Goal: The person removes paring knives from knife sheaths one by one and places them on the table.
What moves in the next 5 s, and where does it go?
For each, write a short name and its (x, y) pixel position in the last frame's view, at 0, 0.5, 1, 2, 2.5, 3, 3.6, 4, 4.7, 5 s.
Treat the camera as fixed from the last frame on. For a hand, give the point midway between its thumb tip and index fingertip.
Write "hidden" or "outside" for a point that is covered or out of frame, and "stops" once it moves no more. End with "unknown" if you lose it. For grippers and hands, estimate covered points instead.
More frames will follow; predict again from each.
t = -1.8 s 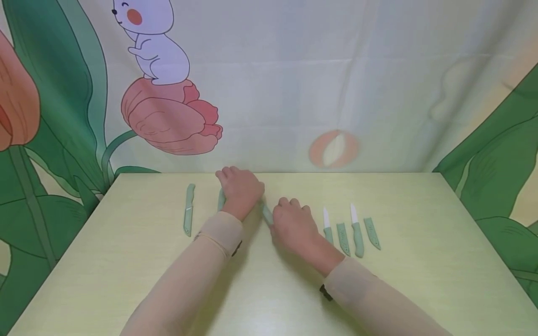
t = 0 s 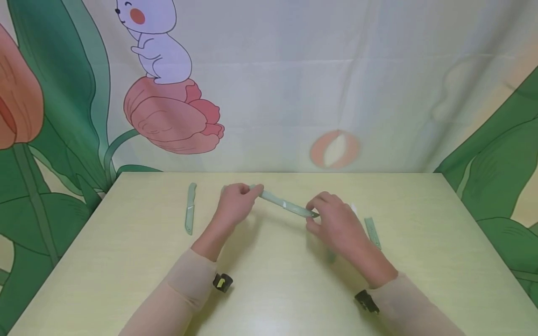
green-handled paring knife with white blade: (277, 201) (282, 206) (286, 209) (286, 211) (287, 211) stops
green knife sheath: (299, 211) (305, 211) (310, 211) stops
left hand: (255, 189) (258, 199) (261, 205) (260, 204) (265, 195) (275, 201) (278, 208) stops

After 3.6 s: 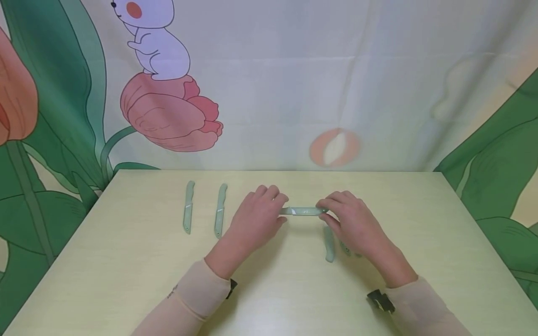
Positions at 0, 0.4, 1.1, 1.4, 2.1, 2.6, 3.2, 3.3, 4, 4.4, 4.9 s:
green-handled paring knife with white blade: (288, 211) (288, 211) (289, 213) (289, 213) (294, 218) (298, 223) stops
green knife sheath: (309, 211) (309, 211) (310, 213) (310, 213) (314, 219) (315, 225) (310, 225) stops
left hand: (277, 207) (276, 207) (275, 210) (275, 209) (279, 215) (282, 220) stops
right hand: (308, 209) (308, 209) (308, 210) (307, 208) (299, 213) (296, 218) (297, 221) stops

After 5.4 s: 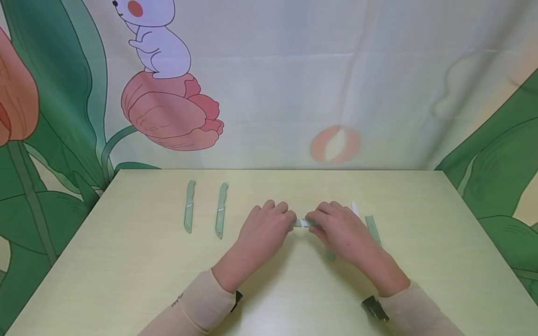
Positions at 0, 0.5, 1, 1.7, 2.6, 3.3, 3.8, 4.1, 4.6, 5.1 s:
green knife sheath: (312, 224) (312, 222) (314, 221) (316, 221) (317, 221) (319, 219) stops

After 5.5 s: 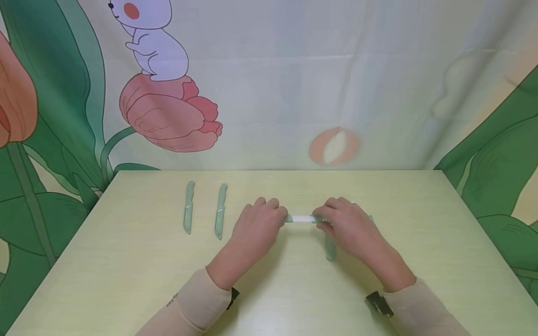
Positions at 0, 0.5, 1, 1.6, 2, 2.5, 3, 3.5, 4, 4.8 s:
green-handled paring knife with white blade: (289, 218) (289, 218) (289, 218) (288, 218) (288, 217) (286, 216) (283, 214) (280, 212) (284, 212) (292, 216)
left hand: (275, 216) (274, 216) (274, 215) (274, 215) (273, 215) (271, 214) (267, 211) (267, 209) (270, 212) (281, 215)

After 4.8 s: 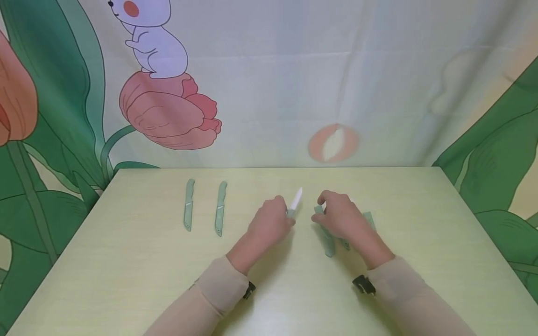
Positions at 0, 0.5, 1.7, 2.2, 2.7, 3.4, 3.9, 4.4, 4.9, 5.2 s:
green-handled paring knife with white blade: (292, 213) (298, 216) hidden hidden (305, 244) (298, 226) stops
left hand: (280, 212) (285, 216) (291, 217) (292, 216) (292, 215) (283, 212) (275, 206) (262, 199) (248, 194) (239, 190)
right hand: (306, 206) (301, 211) (303, 214) (304, 214) (302, 215) (301, 210) (295, 208) (289, 207) (281, 211) (275, 213)

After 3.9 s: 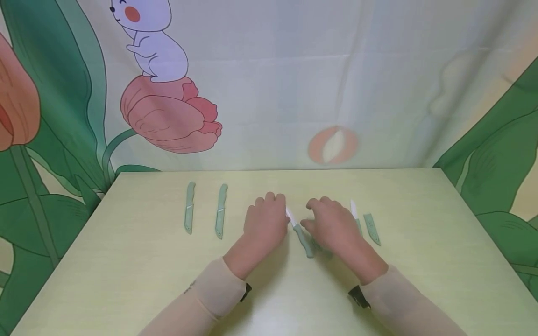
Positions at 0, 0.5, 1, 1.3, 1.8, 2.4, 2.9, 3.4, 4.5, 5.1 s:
green paring knife with sheath: (221, 210) (221, 210) (221, 210) (221, 210) (221, 210) (221, 210) (220, 217) (234, 211) (240, 209) (244, 201)
left hand: (276, 208) (263, 201) (249, 196) (240, 192) (224, 187) (222, 187) (219, 186) (221, 187) (225, 190) (233, 185)
right hand: (296, 210) (290, 209) (281, 213) (276, 215) (268, 217) (265, 218) (262, 218) (255, 220) (254, 222) (259, 217)

